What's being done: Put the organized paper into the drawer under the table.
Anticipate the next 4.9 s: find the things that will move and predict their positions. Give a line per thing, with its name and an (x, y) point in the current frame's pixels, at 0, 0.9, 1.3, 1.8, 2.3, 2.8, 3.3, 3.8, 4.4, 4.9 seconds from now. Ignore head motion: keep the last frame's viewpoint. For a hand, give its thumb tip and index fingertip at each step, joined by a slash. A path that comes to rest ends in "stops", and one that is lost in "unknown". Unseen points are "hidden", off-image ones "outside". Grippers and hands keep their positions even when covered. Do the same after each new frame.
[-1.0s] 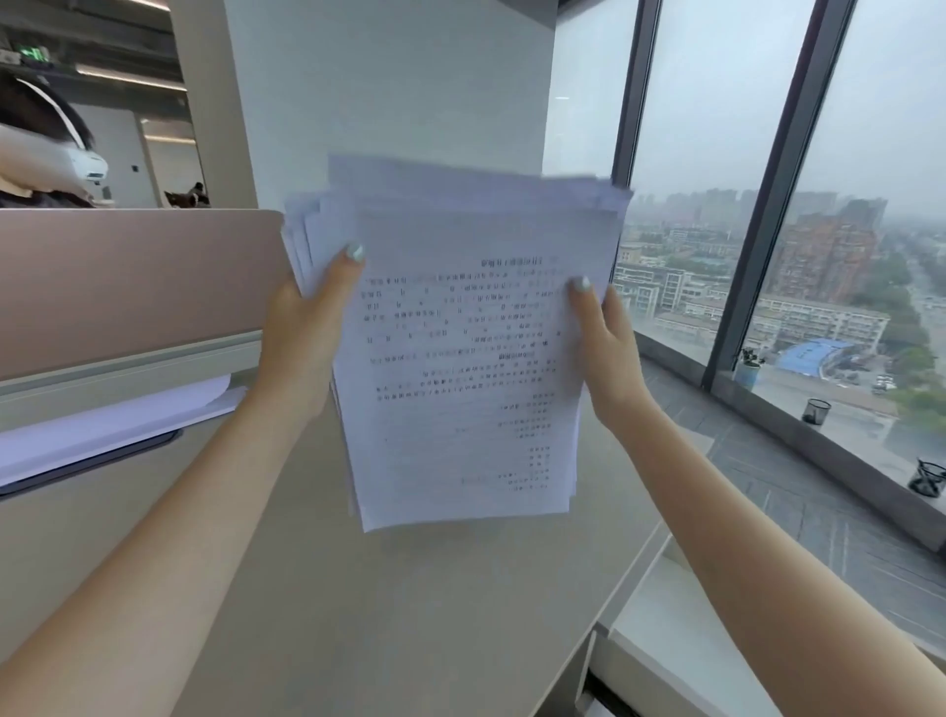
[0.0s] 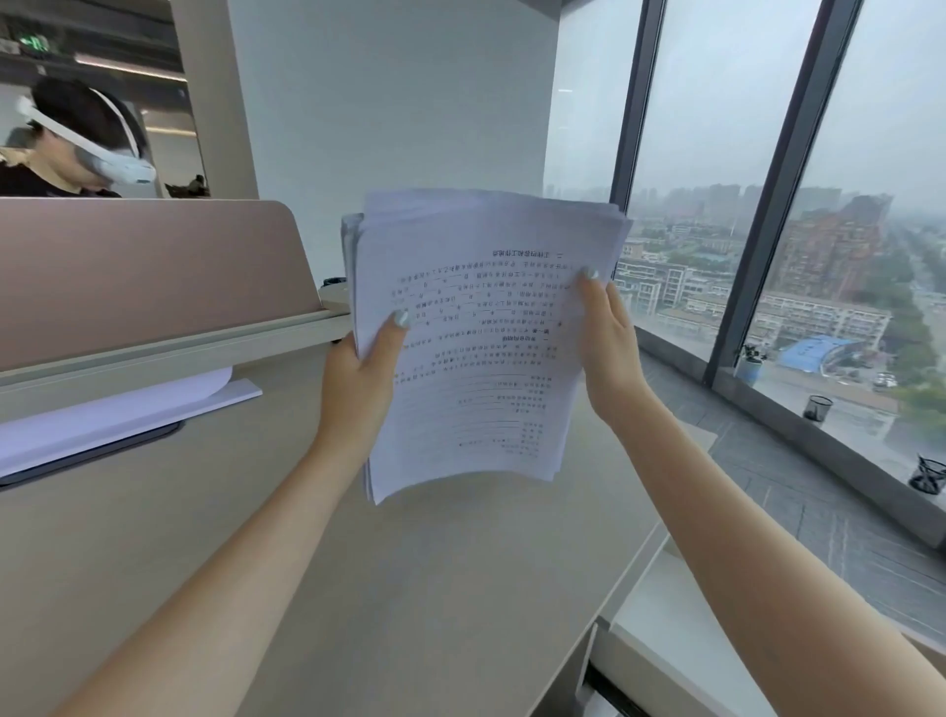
stack of printed white paper: (476, 340) (480, 412) (481, 411) (482, 412) (496, 420) (493, 402) (525, 450) (777, 666) (897, 693) (799, 664)
left hand: (400, 311)/(410, 309) (420, 340)/(436, 345) (424, 342)/(437, 352) (430, 362)/(435, 357) (448, 421)/(451, 414) (456, 450)/(454, 434) (465, 438)/(469, 428) (652, 503)/(671, 512) (748, 589)/(748, 582) (705, 614)/(706, 616)
right hand: (581, 276)/(560, 273) (447, 254)/(442, 187) (403, 287)/(385, 228) (551, 360)/(533, 371) (547, 418)/(540, 415) (547, 448)/(537, 444) (579, 461)/(564, 462) (909, 705)/(849, 669) outside outside

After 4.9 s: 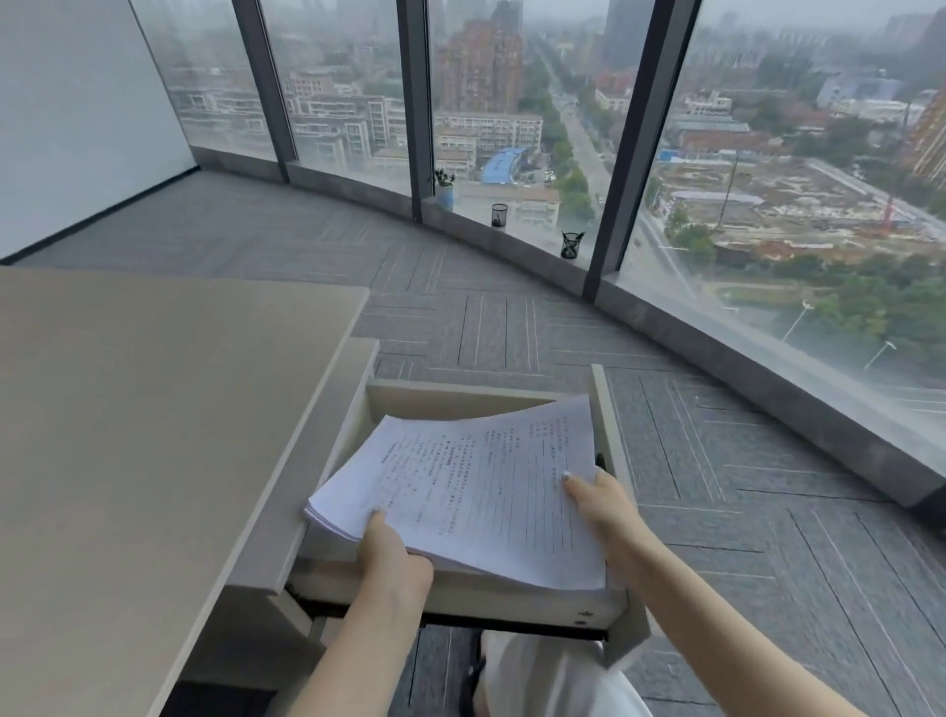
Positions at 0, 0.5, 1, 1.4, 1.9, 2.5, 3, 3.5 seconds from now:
stack of printed white paper: (473, 488) (453, 489) (457, 493) (455, 493) (449, 501) stops
beige desk drawer: (473, 503) (473, 503) (473, 503) (473, 503) (473, 503) (460, 503) (422, 495) (376, 468)
left hand: (387, 498)/(397, 491) (394, 503)/(412, 493) (388, 520)/(400, 505) (377, 514)/(390, 514) (294, 620)/(277, 552) (263, 680)/(232, 611) outside/(236, 692) outside/(241, 697)
right hand: (566, 468)/(556, 473) (538, 479)/(531, 480) (541, 482)/(583, 464) (538, 478)/(561, 453) (643, 657)/(633, 584) (645, 656)/(626, 593) (523, 641)/(492, 597) (375, 644)/(348, 576)

